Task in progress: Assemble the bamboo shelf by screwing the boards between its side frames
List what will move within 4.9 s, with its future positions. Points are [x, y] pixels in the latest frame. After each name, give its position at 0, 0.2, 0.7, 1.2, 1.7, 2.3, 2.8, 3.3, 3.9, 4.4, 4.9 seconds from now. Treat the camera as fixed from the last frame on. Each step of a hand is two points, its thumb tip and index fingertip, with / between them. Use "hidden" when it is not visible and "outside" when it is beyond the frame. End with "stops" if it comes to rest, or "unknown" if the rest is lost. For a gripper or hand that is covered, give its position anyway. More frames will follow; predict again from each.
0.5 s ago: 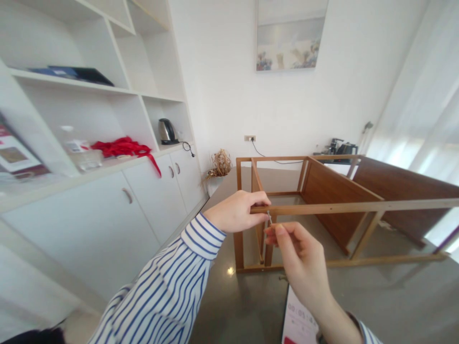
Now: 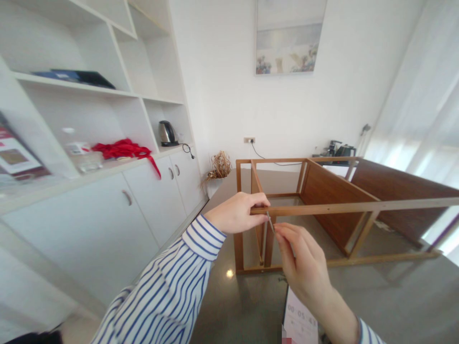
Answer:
right hand: [280, 241]/[274, 234] [283, 243]/[273, 232] [276, 239]/[269, 231] [273, 238]/[267, 231] [272, 241]/[267, 236] [278, 234]/[277, 226] [278, 236]/[271, 231] [352, 229]/[359, 221] [357, 225]/[360, 219] [349, 220]/[354, 224] [345, 219]/[349, 223]

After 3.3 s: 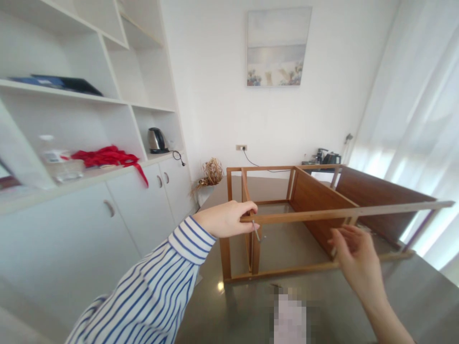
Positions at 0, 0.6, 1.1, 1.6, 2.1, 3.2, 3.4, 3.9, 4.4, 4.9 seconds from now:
bamboo shelf: [322, 214] [321, 213] [321, 214] [320, 214] [321, 212] [313, 211] [316, 210] [319, 209] [316, 209] [321, 211]
left hand: [260, 227]/[257, 217] [261, 224]/[256, 218] [260, 224]/[255, 217] [257, 225]/[252, 218] [256, 225]/[250, 217] [266, 229]/[260, 221] [268, 230]/[260, 222] [271, 232]/[262, 222] [269, 232]/[263, 223] [267, 231]/[261, 223]
right hand: [335, 234]/[342, 226] [341, 230]/[344, 224] [334, 225]/[339, 229] [331, 224]/[335, 228] [326, 223]/[333, 227] [326, 219]/[335, 216] [324, 224]/[333, 220] [325, 224]/[333, 218] [322, 225]/[334, 220] [295, 260]/[286, 243]

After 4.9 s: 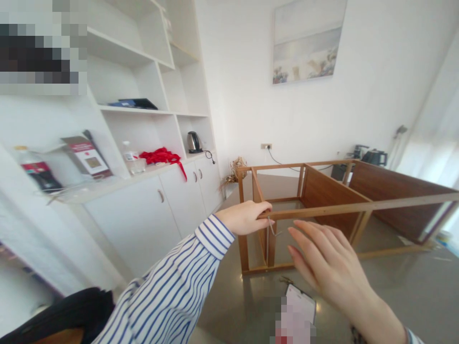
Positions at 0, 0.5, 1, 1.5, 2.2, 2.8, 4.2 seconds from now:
metal hex key: [273, 230] [270, 221] [271, 223] stops
right hand: [296, 250]/[289, 234] [280, 239]/[271, 229] [276, 238]/[272, 230] [271, 233]/[268, 231] [269, 243]/[268, 237] [281, 231]/[274, 233] [269, 230]/[270, 238]

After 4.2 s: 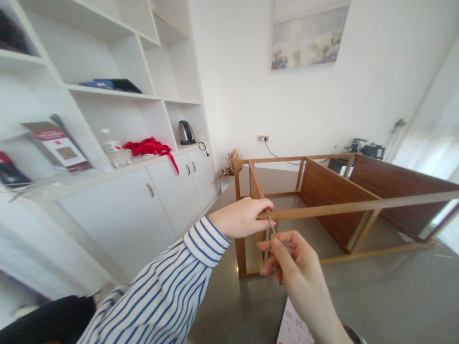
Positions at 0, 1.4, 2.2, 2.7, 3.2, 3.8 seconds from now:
left hand: [276, 224]/[273, 214] [263, 230]/[269, 203] [270, 225]/[270, 206] [270, 225]/[269, 205] [242, 249]/[223, 224] [248, 266]/[247, 267]
right hand: [273, 237]/[273, 245] [276, 252]/[269, 235] [279, 241]/[270, 238] [289, 248]/[281, 241] [339, 292]/[330, 286] [332, 280]/[321, 266]

